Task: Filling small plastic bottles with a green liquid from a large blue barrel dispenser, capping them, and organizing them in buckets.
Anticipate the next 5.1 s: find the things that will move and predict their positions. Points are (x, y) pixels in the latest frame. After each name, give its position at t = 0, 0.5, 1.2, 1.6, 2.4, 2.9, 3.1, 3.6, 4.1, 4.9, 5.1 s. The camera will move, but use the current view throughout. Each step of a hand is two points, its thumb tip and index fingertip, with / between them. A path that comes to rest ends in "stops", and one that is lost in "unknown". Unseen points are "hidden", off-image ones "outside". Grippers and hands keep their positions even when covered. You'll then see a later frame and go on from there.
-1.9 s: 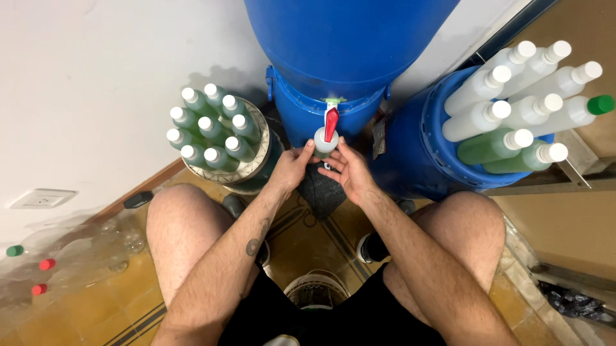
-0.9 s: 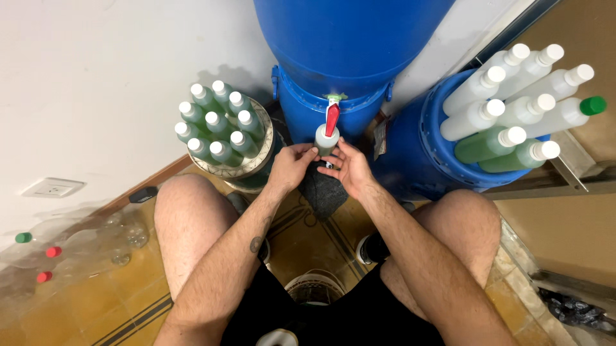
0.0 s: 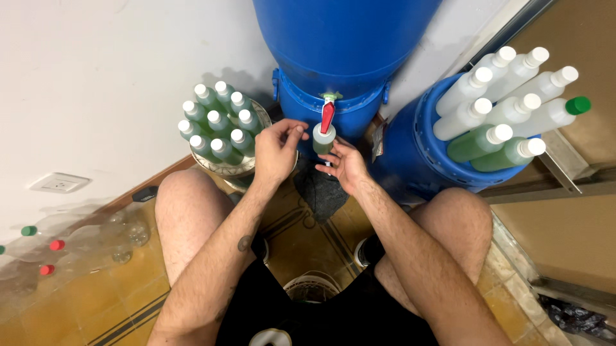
small plastic bottle of green liquid: (323, 139) (327, 140) (330, 139) (324, 139) (314, 161) (322, 163) (324, 159) (320, 168) (320, 167) (538, 167) outside
white bottle cap: hidden hidden hidden hidden (305, 145) (310, 145) (311, 139) (309, 154) (308, 153) outside outside
left hand: (298, 128)/(308, 126) (330, 123)/(316, 122) (321, 125)/(316, 121) (315, 108)/(321, 103) (321, 158)/(318, 139) (327, 159)/(320, 143) (321, 158)/(331, 145) (321, 173)/(331, 154) (322, 163)/(309, 155) (311, 193)/(313, 183) (309, 195)/(311, 180)
right hand: (334, 140)/(330, 135) (323, 151)/(330, 129) (315, 148)/(331, 128) (313, 147)/(332, 131) (303, 173)/(319, 149) (312, 174)/(320, 147) (314, 171)/(322, 146) (310, 173)/(323, 150) (308, 181)/(313, 155) (531, 169)/(568, 171) outside

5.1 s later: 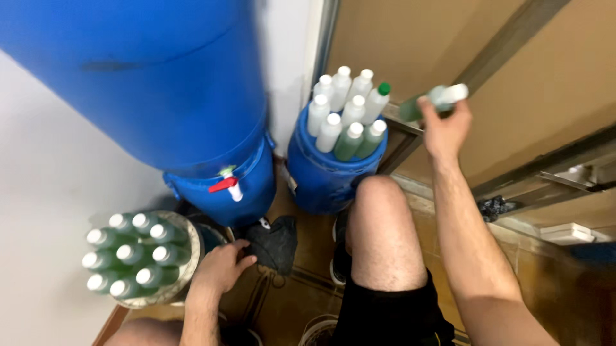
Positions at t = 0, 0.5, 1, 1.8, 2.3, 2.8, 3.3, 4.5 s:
small plastic bottle of green liquid: (430, 103) (384, 116) (378, 113) stops
white bottle cap: (459, 91) (392, 107) (387, 104) stops
small translucent plastic bottle: (375, 105) (375, 105) (372, 102) (258, 234) (246, 228) (246, 220) (240, 205) (235, 202)
green bottle cap: (384, 88) (384, 88) (381, 88) (244, 215) (223, 221) (219, 213) hidden hidden
left hand: (254, 257)/(248, 243) (252, 260)/(246, 246) (252, 259)/(246, 246) (258, 226)/(239, 192) (239, 215)/(230, 217) (226, 212)/(228, 201) (223, 189)/(206, 174) (238, 208)/(244, 225)
right hand: (423, 97)/(436, 90) (369, 122)/(388, 125) (370, 95)/(380, 91) (259, 216)/(253, 195) (244, 235)/(244, 221) (246, 233)/(247, 213) (236, 218)/(235, 195) (245, 193)/(249, 192)

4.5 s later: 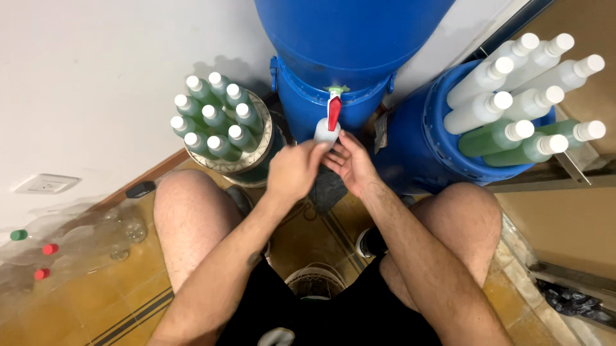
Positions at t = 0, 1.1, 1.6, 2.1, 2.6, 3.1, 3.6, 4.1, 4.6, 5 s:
left hand: (328, 143)/(322, 160) (322, 130)/(320, 134) (322, 131)/(321, 136) (322, 130)/(320, 130) stops

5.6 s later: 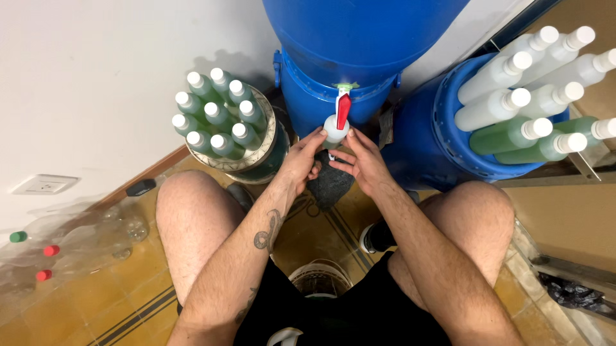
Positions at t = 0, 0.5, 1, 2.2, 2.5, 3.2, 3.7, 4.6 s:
left hand: (326, 129)/(321, 127) (326, 130)/(321, 127) (327, 129)/(321, 127) (326, 130)/(321, 127) (327, 130)/(321, 127) (327, 132)/(321, 129) (319, 131)/(320, 126) (324, 102)/(338, 91)
right hand: (348, 129)/(345, 124) (348, 128)/(345, 123) (348, 128)/(345, 123) (346, 129)/(344, 130) (348, 126)/(346, 128) (347, 130)/(341, 128) (339, 137)/(339, 126) (324, 140)/(337, 121)

